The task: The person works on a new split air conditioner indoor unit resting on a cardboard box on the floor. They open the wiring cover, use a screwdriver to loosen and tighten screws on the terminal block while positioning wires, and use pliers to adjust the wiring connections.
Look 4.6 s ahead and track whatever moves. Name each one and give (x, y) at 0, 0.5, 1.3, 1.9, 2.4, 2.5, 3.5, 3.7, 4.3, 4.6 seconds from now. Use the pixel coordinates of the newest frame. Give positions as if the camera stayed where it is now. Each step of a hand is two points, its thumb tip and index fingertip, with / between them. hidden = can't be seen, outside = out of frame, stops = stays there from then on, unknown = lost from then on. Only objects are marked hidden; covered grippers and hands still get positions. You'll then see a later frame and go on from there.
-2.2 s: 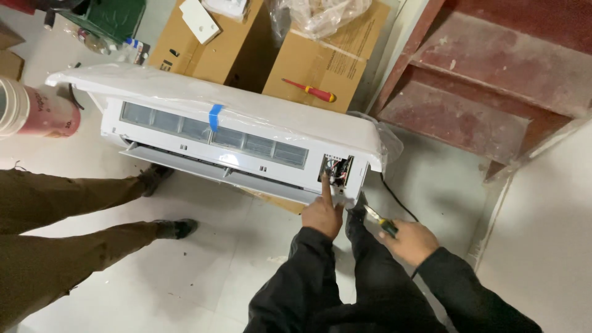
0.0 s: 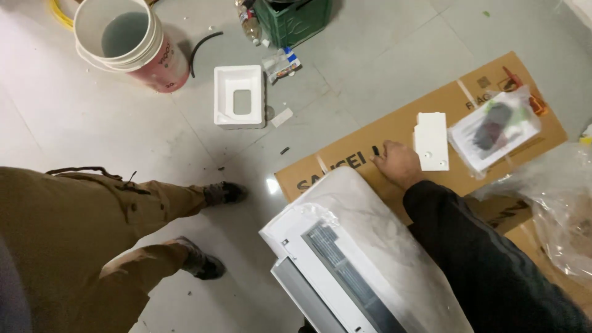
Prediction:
small black plastic cable clamp: (376, 151) (379, 149) outside outside outside outside outside hidden hidden hidden
right hand: (372, 157)/(385, 155) (380, 152)/(389, 149) outside outside outside outside outside outside outside outside

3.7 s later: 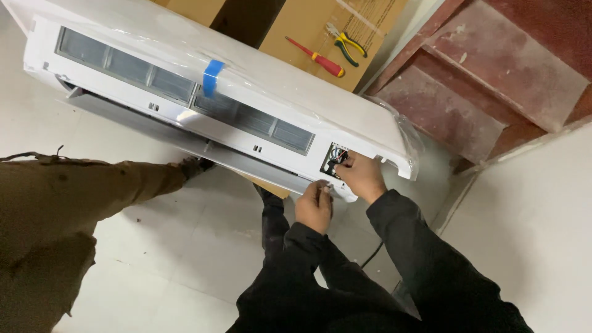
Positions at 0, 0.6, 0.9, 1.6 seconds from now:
left hand: (324, 188)/(326, 184) (325, 183)/(319, 173) (337, 171)/(334, 159) (340, 172)/(338, 161)
right hand: (337, 168)/(339, 162) (336, 165)/(342, 157) (340, 165)/(344, 163) (351, 190)/(344, 172)

